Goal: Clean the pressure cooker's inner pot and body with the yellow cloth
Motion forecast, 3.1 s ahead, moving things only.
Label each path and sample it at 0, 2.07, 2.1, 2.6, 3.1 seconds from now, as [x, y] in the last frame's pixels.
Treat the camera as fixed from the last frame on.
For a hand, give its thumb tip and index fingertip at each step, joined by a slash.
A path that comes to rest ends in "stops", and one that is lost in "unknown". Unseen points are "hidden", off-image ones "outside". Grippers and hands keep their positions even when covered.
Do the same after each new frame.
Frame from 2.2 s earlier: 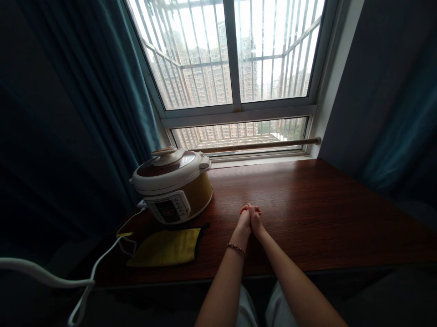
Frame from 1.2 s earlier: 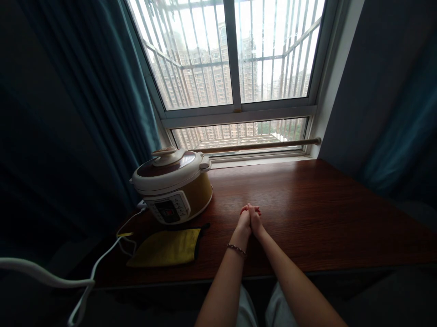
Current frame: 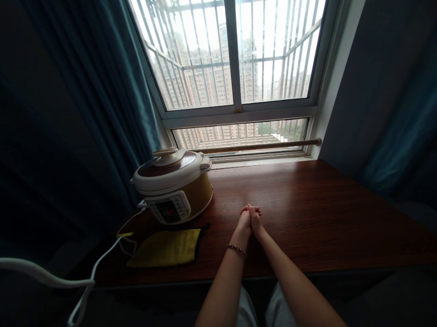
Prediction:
yellow cloth: [166, 248] [170, 247] [174, 247] [224, 239] [250, 240]
left hand: [259, 207]/[259, 211] [224, 219]/[217, 224] [227, 219]/[220, 224] [216, 221]/[217, 226] [242, 220]/[242, 227]
right hand: [248, 203]/[242, 214] [245, 204]/[242, 208] [245, 204]/[242, 208] [234, 227]/[235, 229] [252, 221]/[252, 223]

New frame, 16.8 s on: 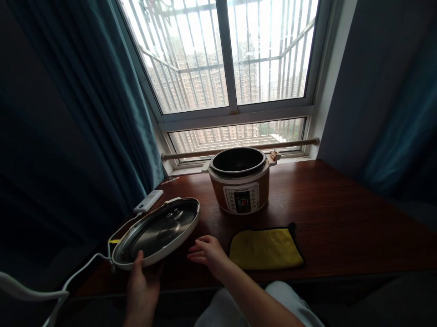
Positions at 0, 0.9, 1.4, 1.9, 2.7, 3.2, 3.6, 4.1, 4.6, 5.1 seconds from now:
yellow cloth: [266, 249] [272, 233] [273, 168] [274, 164] [274, 164] [274, 137] [310, 200] [312, 261] [298, 248] [289, 234]
pressure cooker body: [240, 187] [240, 187] [240, 188] [241, 181] [238, 178] stops
dark-lined inner pot: [238, 162] [238, 162] [238, 162] [238, 162] [240, 158] [237, 137] [249, 181] [255, 232] [251, 230] [249, 220]
left hand: [145, 250]/[147, 245] [200, 260]/[195, 249] unknown
right hand: [196, 239]/[196, 240] [272, 209]/[270, 207] [269, 155]/[271, 153] [271, 153]/[273, 151] [261, 151]/[264, 149] [266, 117]/[272, 114] [290, 160]/[294, 155] [292, 216]/[296, 210] [284, 213]/[288, 209] [278, 204]/[283, 200]

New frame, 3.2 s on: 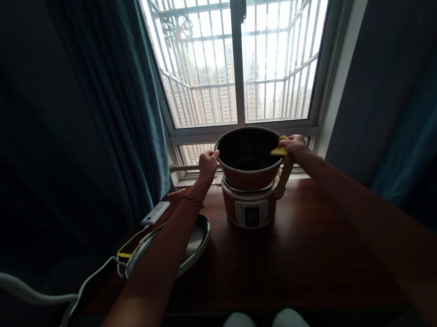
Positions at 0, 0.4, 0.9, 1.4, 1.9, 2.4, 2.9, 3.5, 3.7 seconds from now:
yellow cloth: [285, 163] [324, 231] [325, 290] [310, 275] [300, 259] [307, 269] [308, 273] [308, 277] [307, 277]
dark-lined inner pot: [249, 158] [263, 205] [266, 256] [261, 252] [258, 241] [264, 250] [264, 251] stops
left hand: [219, 150]/[218, 158] [218, 192]/[216, 202] [226, 255]/[220, 268] [224, 247]/[222, 258] [226, 236]/[224, 246] [232, 246]/[229, 255] [233, 247]/[229, 257] [231, 252]/[226, 263] [231, 252]/[227, 263]
right hand: [278, 144]/[283, 142] [304, 191]/[308, 187] [305, 243]/[308, 237] [295, 238]/[299, 234] [288, 227]/[293, 223] [294, 236]/[298, 231] [294, 237]/[297, 233] stops

